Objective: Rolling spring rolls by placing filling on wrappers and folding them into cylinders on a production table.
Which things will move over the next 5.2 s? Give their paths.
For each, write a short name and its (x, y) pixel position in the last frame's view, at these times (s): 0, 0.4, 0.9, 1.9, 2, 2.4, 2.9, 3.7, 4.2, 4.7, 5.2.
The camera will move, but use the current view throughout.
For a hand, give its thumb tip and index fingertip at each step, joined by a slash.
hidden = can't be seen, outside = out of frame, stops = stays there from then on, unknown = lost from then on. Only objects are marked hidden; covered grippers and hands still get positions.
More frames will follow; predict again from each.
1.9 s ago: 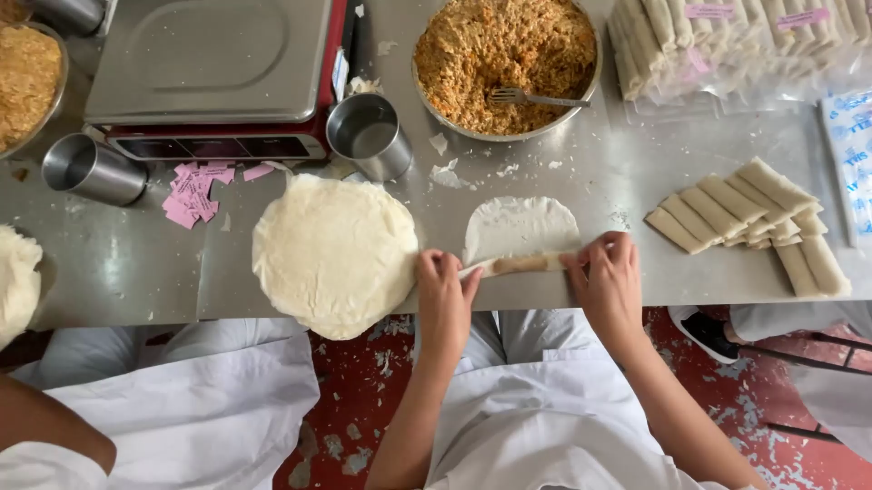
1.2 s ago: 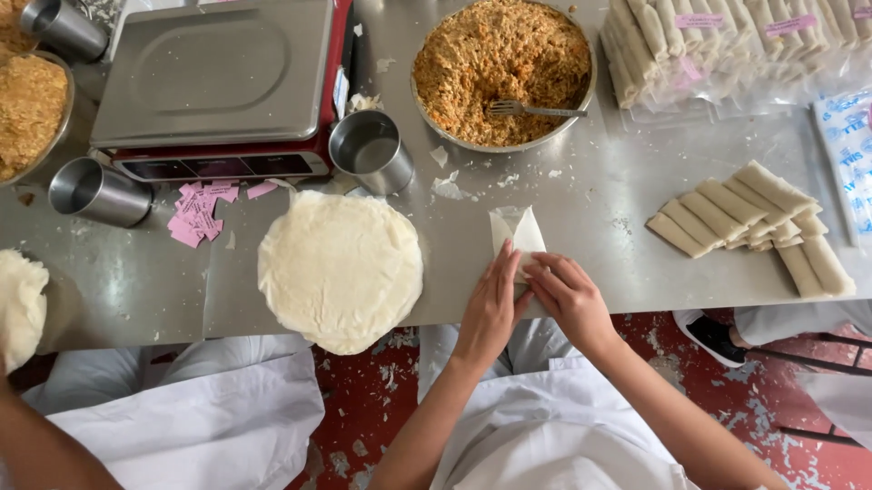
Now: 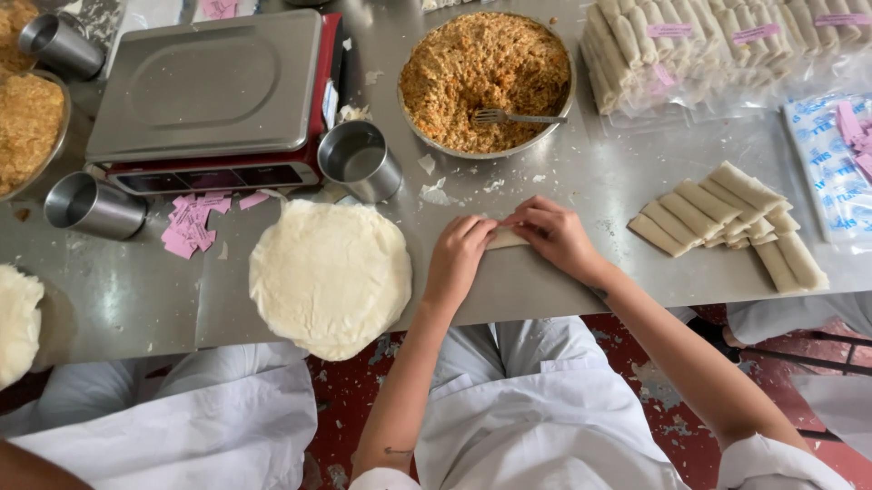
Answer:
spring roll: (505, 237) (501, 231) (493, 216) (523, 306) (566, 321) (727, 281) (738, 256) (751, 272) stops
small bunch of round wrappers: hidden hidden hidden hidden hidden hidden (314, 260) (343, 279) (492, 271) (502, 271) (502, 266)
left hand: (494, 235)/(497, 227) (493, 244)/(495, 223) (495, 227)/(494, 210) (506, 308)/(513, 295) (542, 319)/(551, 309) (500, 284)/(496, 256) (358, 325)/(343, 296) (363, 288)/(362, 280) (538, 286)/(522, 278) (548, 292)/(527, 282) (535, 313)/(537, 286)
right hand: (512, 229)/(509, 222) (518, 235)/(513, 224) (505, 220)/(502, 211) (543, 318)/(521, 277) (571, 332)/(559, 274) (717, 299)/(748, 271) (736, 273)/(762, 248) (502, 314)/(496, 287) (531, 283)/(535, 254) (542, 288)/(542, 274) (547, 310)/(544, 261)

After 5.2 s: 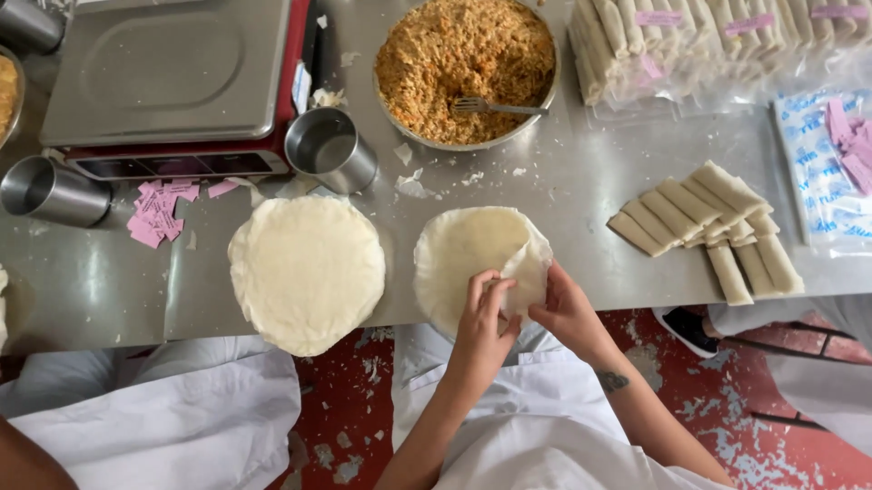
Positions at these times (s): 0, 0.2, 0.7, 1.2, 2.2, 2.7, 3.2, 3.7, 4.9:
thin wrapper / spring roll: hidden hidden (512, 286) (506, 279) (348, 326) (294, 437) (508, 340) (490, 260) (487, 261)
small bunch of round wrappers: (481, 268) (484, 268) (481, 272) (486, 278) (557, 267) (291, 268) (305, 277) stops
left hand: (512, 317)/(515, 290) (498, 314)/(508, 304) (507, 298)/(497, 270) (509, 254)/(500, 255) (300, 319)/(320, 338) (264, 419)/(287, 424) (450, 350)/(434, 356) (483, 259)/(475, 223) (506, 306)/(447, 251)
right hand: (525, 312)/(525, 262) (529, 308)/(535, 260) (530, 290)/(543, 261) (540, 248)/(542, 248) (599, 227)/(596, 234) (355, 260)/(346, 229) (532, 306)/(524, 304) (498, 250)/(489, 217) (492, 232)/(465, 199)

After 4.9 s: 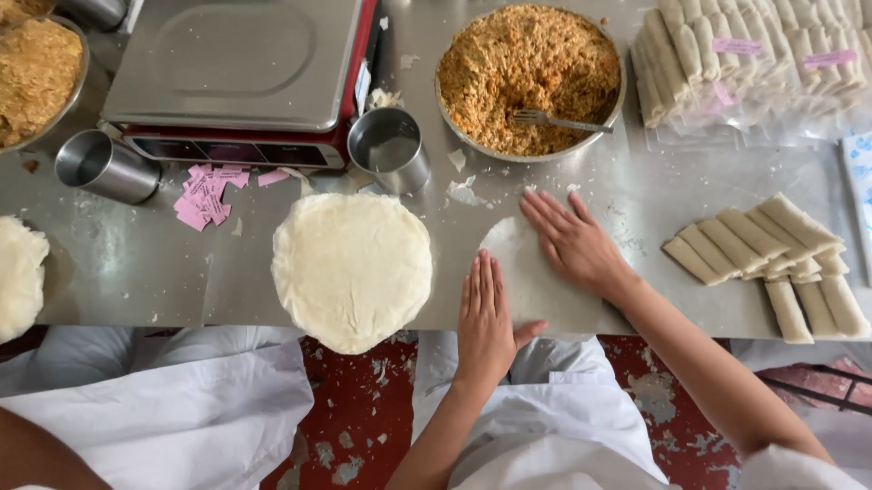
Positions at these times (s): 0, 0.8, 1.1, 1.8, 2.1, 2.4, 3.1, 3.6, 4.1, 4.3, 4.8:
metal fork: (561, 122) (605, 65) (591, 81) (594, 88) (602, 85) (582, 106) (584, 84) (580, 256) (582, 303) (568, 304) (595, 94)
left hand: (552, 320)/(495, 259) (519, 285)/(508, 296) (531, 290)/(517, 295) (537, 296)/(521, 291) (522, 288)/(520, 291) (524, 289)/(518, 294) (534, 298)/(522, 283) (527, 334)/(509, 277) (520, 340)/(510, 279) (517, 341)/(506, 278) (532, 342)/(509, 286)
right hand: (541, 243)/(517, 207) (619, 74)/(624, 79) (606, 84)/(595, 74) (607, 94)/(596, 85) (619, 91)/(607, 83) (592, 106)/(585, 100) (596, 93)/(590, 86) (579, 256)/(576, 247) (584, 303)/(584, 299) (576, 298)/(573, 292) (617, 107)/(598, 111)

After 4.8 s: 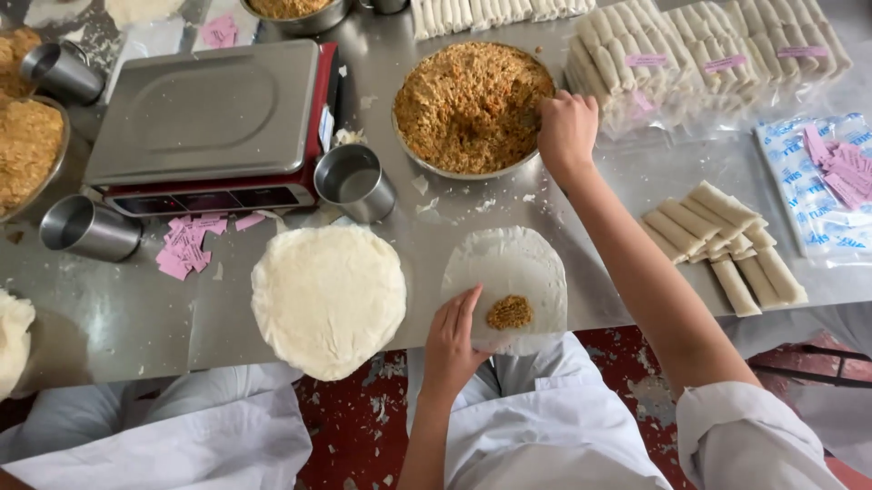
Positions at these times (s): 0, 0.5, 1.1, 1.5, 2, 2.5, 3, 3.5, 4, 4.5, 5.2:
thin wrapper / spring roll: (505, 290) (505, 290) (505, 290) (505, 290) (505, 290) (506, 274) (502, 277) (500, 276) (503, 284) (495, 273) (492, 264)
metal fork: (538, 109) (538, 117) (525, 121) (560, 180) (541, 302) (530, 145) (533, 128) stops
left hand: (510, 341)/(480, 288) (511, 341)/(480, 288) (508, 340)/(482, 289) (499, 340)/(478, 285) (499, 342)/(477, 280) (498, 294)/(488, 292) (503, 325)/(496, 287) (474, 285)/(483, 279) (466, 302)/(441, 300) (510, 301)/(503, 292) (490, 280)/(488, 268)
right hand: (561, 119)/(545, 124) (563, 119)/(545, 117) (549, 121)/(532, 122) (552, 186)/(553, 181) (548, 295)/(545, 289) (534, 183)/(519, 159) (525, 306)/(510, 287) (530, 274)/(533, 276) (547, 279)/(567, 278) (514, 290)/(522, 279) (512, 275)/(510, 266)

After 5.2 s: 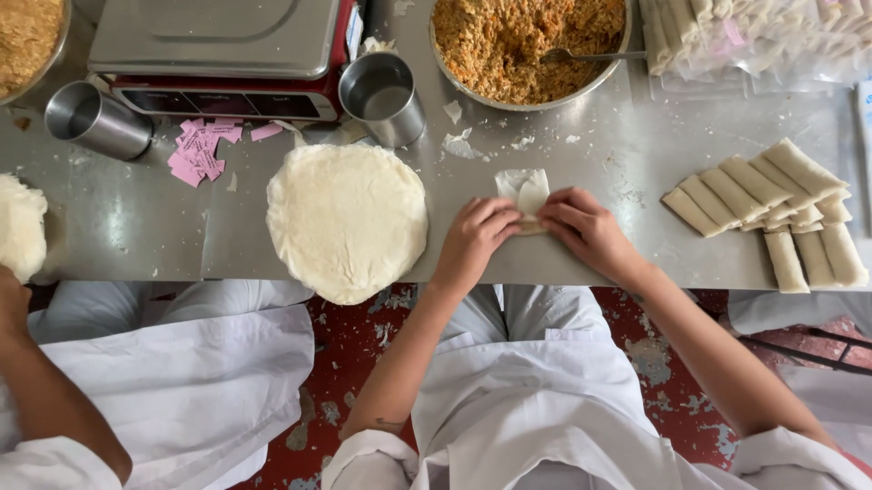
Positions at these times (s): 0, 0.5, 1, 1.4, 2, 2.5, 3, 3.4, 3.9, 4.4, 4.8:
thin wrapper / spring roll: (525, 207) (524, 196) (528, 194) (525, 180) (536, 258) (549, 266) (814, 252) (816, 249) (812, 257) stops
small bunch of round wrappers: (347, 219) (347, 219) (347, 219) (347, 219) (347, 219) (347, 219) (347, 219) (346, 216) (353, 222) (506, 242) (512, 243)
left hand: (519, 224)/(519, 211) (517, 219)/(521, 206) (515, 199)/(520, 182) (508, 174)/(510, 168) (528, 262)/(531, 243) (531, 270)/(533, 250) (390, 246)/(381, 230) (390, 257)/(369, 230) (378, 247)/(367, 242) (544, 262)/(534, 257) (564, 262)/(547, 257)
right hand: (544, 221)/(543, 211) (542, 216)/(539, 209) (540, 191)/(535, 184) (542, 172)/(536, 165) (550, 255)/(543, 243) (551, 284)/(542, 237) (802, 260)/outside (804, 255)/outside (579, 261)/(589, 237) (565, 241)/(569, 217) (565, 277)/(584, 218)

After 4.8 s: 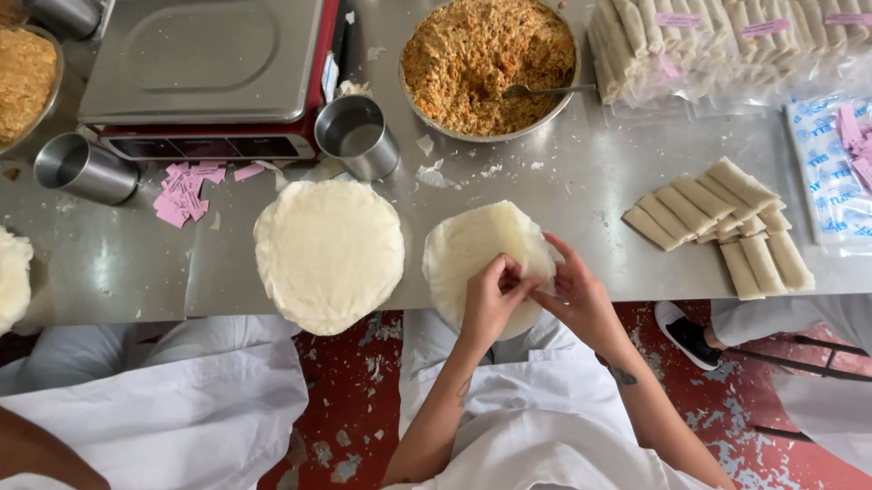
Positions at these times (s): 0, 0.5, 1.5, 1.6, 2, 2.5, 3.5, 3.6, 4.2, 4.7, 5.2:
small bunch of round wrappers: (488, 265) (488, 265) (488, 265) (488, 265) (489, 264) (491, 263) (494, 270) (501, 265) (562, 243) (574, 246) (301, 239)
thin round wrapper: hidden hidden hidden hidden hidden (532, 265) (522, 265) (522, 256) (460, 262) (341, 341) (306, 412)
left hand: (538, 281)/(521, 277) (531, 293)/(529, 287) (527, 293)/(528, 281) (525, 294)/(525, 280) (524, 297)/(522, 278) (520, 284)/(521, 263) (514, 237)/(513, 238) (503, 232)/(502, 238) (408, 239)/(419, 240) (264, 342)/(284, 342) (285, 386)/(300, 380)
right hand: (540, 296)/(554, 239) (546, 287)/(539, 272) (546, 296)/(542, 303) (548, 294)/(542, 304) (551, 295)/(545, 308) (547, 261)/(555, 243) (536, 228)/(540, 226) (549, 221)/(549, 225) (609, 201)/(604, 212) (614, 201)/(614, 207) (392, 265)/(381, 213)

